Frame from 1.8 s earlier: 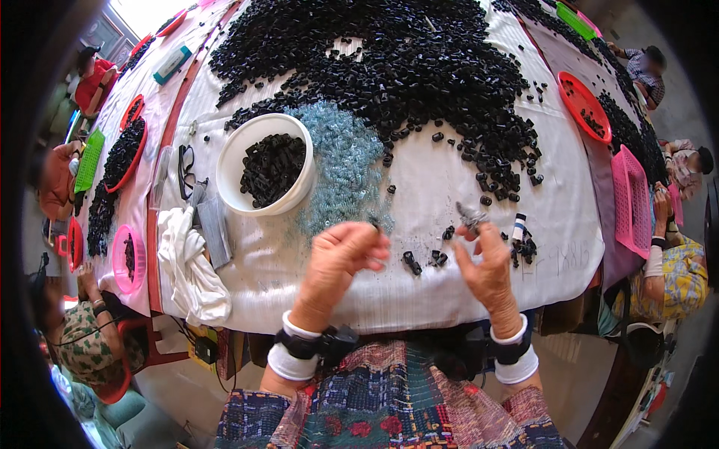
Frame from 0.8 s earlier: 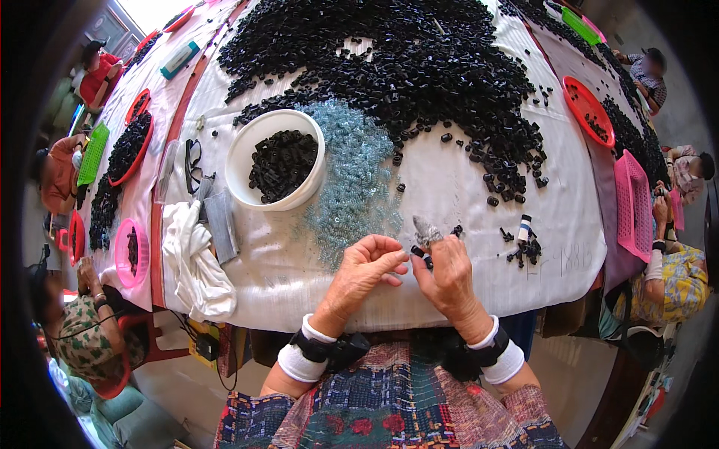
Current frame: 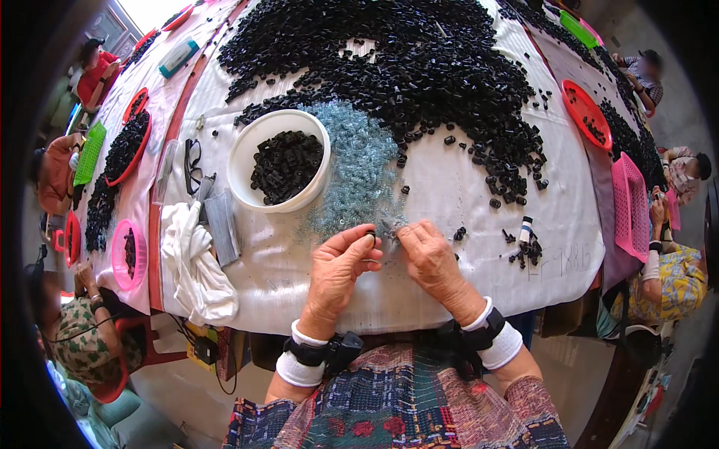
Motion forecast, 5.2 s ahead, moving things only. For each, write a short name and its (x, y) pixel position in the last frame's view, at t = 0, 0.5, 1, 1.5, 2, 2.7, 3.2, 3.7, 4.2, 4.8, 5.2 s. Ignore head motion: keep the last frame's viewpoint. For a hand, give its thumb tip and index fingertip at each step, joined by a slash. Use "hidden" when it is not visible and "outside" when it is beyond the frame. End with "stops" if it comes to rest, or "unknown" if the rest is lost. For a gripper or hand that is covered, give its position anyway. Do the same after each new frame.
gray cloth-wrapped pointed tool: (392, 228) (434, 232) (429, 237) (472, 222) (463, 237) (444, 229) (457, 227) (448, 241) (437, 249) (439, 239) (429, 250)
small black plastic cap: (372, 235) (407, 247) (417, 249) (415, 247) (420, 260) (422, 255) (433, 255) (430, 256) (425, 258) (423, 254) (424, 263)
left hand: (365, 237)/(370, 228) (405, 254)/(406, 244) (416, 259)/(414, 244) (412, 254)/(414, 245) (415, 267)/(417, 257) (419, 263)/(421, 254) (431, 262)/(432, 254) (429, 262)/(428, 255) (423, 263)/(423, 259) stops
right hand: (409, 247)/(400, 232) (433, 247)/(432, 235) (430, 256)/(428, 241) (460, 237)/(463, 220) (457, 257)/(463, 249) (446, 249)/(447, 236) (441, 249)/(449, 228) (439, 254)/(445, 243) (436, 262)/(438, 248) (427, 269)/(439, 245) (415, 272)/(428, 251)

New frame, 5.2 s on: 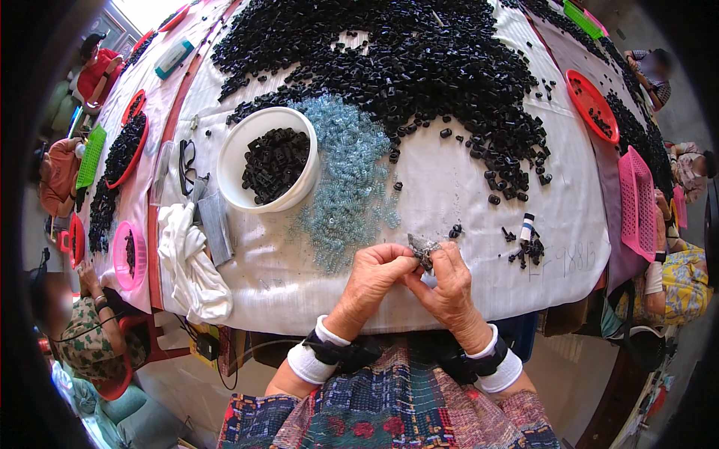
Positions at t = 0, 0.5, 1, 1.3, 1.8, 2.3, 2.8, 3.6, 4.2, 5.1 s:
gray cloth-wrapped pointed tool: (424, 249) (428, 252) (421, 255) (509, 169) (453, 187) (440, 184) (422, 187) (390, 230) (436, 208) (423, 203)
small black plastic cap: (418, 263) (425, 267) (420, 272) (328, 181) hidden hidden hidden hidden hidden hidden
small black plastic cap: hidden hidden hidden hidden hidden hidden (418, 202) (396, 262) (389, 257) (389, 253)
left hand: (413, 258)/(417, 259) (418, 263)/(420, 263) (413, 265)/(416, 270) (315, 186)/(336, 190) (266, 172)/(287, 163) (385, 251)/(395, 251) (389, 253)/(397, 252) (389, 262)/(391, 258) (383, 262)/(387, 249) (385, 260)/(387, 250)
right hand: (409, 271)/(422, 250) (417, 272)/(432, 266) (417, 276)/(429, 262) (489, 200)/(507, 174) (452, 217)/(455, 190) (445, 213)/(441, 192) (424, 212)/(423, 191) (397, 269)/(382, 234) (444, 229)/(439, 215) (432, 220)/(425, 204)

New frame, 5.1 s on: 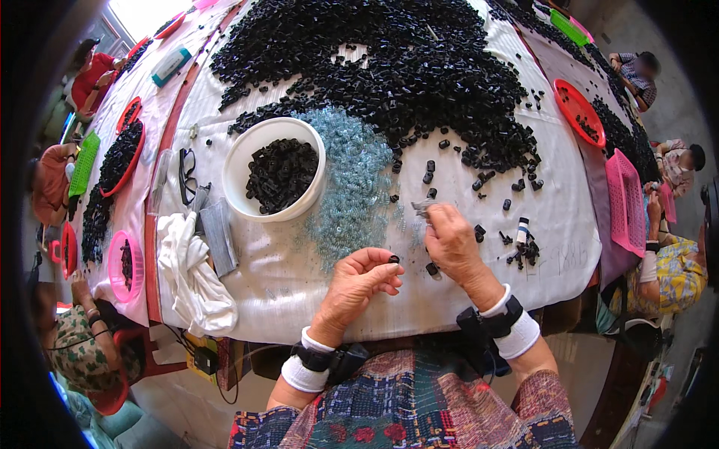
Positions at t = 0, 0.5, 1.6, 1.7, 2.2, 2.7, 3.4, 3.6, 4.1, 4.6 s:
gray cloth-wrapped pointed tool: (425, 210) (449, 229) (469, 244) (497, 232) (459, 238) (450, 220) (454, 247) (452, 248) (437, 260) (436, 247)
small black plastic cap: (394, 259) (421, 260) (420, 262) (415, 262) (414, 262) (413, 262) (432, 264) (432, 265) (431, 273) (426, 268)
left hand: (391, 265)/(392, 257) (419, 269)/(418, 257) (419, 269)/(418, 258) (413, 270)/(411, 261) unknown
right hand: (433, 226)/(426, 212) (433, 255)/(440, 235) (462, 261)/(463, 243) (482, 248)/(487, 235) (463, 254)/(464, 244) (456, 241)/(454, 228) (443, 261)/(446, 244) (441, 264)/(445, 246) (442, 274)/(440, 262) (423, 283)/(437, 250)

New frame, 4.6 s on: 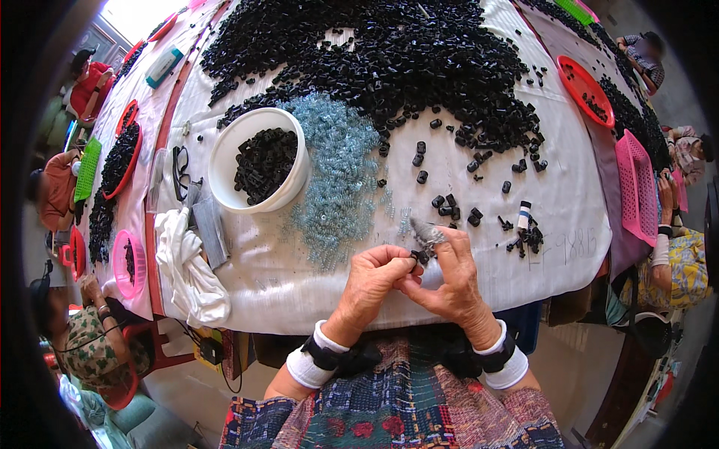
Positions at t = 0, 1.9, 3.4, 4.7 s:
gray cloth-wrapped pointed tool: (427, 235) (444, 206) (382, 221) (437, 229)
small black plastic cap: (417, 257) (347, 208) hidden hidden
small black plastic cap: hidden hidden (356, 227) (409, 244)
left hand: (410, 258)/(413, 259) (341, 218)/(355, 211) (351, 230)/(354, 217) (409, 253)/(408, 239)
right hand: (415, 273)/(427, 238) (448, 228)/(447, 216) (396, 244)/(390, 230) (430, 243)/(431, 224)

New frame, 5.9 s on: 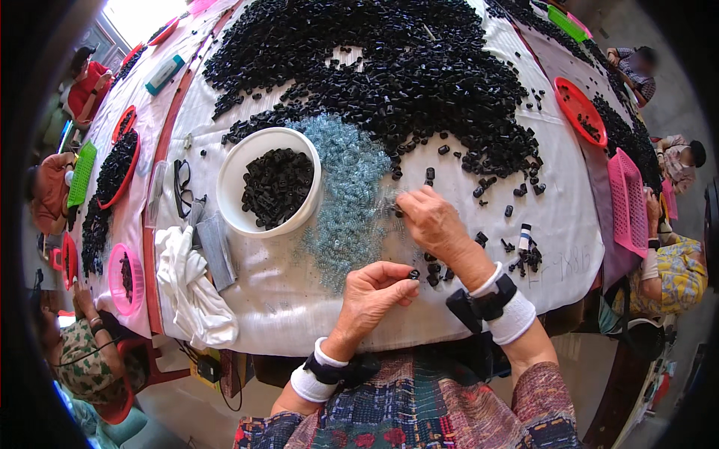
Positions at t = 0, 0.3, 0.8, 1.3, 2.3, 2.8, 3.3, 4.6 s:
gray cloth-wrapped pointed tool: (392, 204) (421, 203) (412, 214) (434, 234) (463, 241) (450, 258) (438, 266) (430, 275)
small black plastic cap: (413, 274) (413, 273) (412, 271) (415, 258) (423, 265) (427, 271) (424, 277) (425, 288)
right hand: (411, 214)/(401, 204) (433, 217)/(426, 204) (424, 224)/(417, 214) (432, 259)/(431, 246) (441, 264)/(447, 250) (441, 269)/(444, 256) (440, 279)/(442, 271) (420, 297)/(433, 284)

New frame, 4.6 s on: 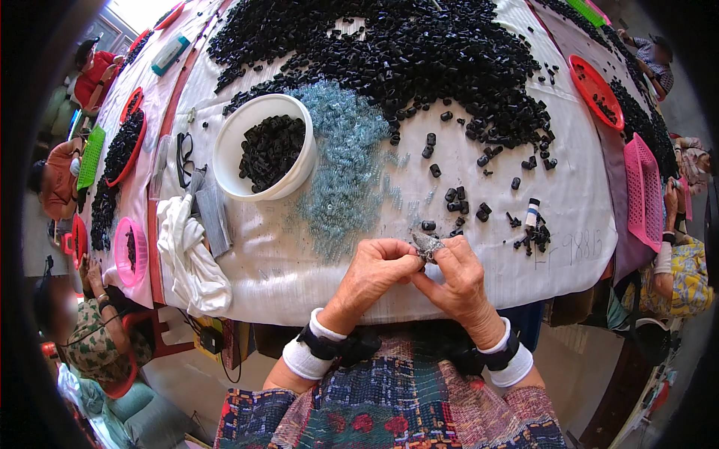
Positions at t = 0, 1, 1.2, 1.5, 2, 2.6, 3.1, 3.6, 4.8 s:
gray cloth-wrapped pointed tool: (427, 246) (428, 249) (434, 239) (431, 246) (426, 259) (475, 211) (456, 242) (456, 254) (444, 258)
small black plastic cap: (421, 260) (424, 263) (424, 264) (425, 266) (422, 275) hidden hidden hidden hidden
left hand: (419, 257)/(421, 261) (416, 259)/(419, 262) (415, 262)/(417, 263) (416, 259)/(420, 263) (420, 271)/(424, 277) (338, 193)/(357, 195) (430, 230)/(439, 210) (425, 246)/(431, 235) (386, 229)/(390, 208)
right hand: (417, 270)/(430, 256) (418, 267)/(435, 262) (413, 272)/(432, 256) (414, 273)/(432, 256) (419, 278)/(432, 270) (469, 225)/(475, 220) (453, 257)/(454, 249) (453, 257)/(451, 259) (447, 271)/(435, 266)

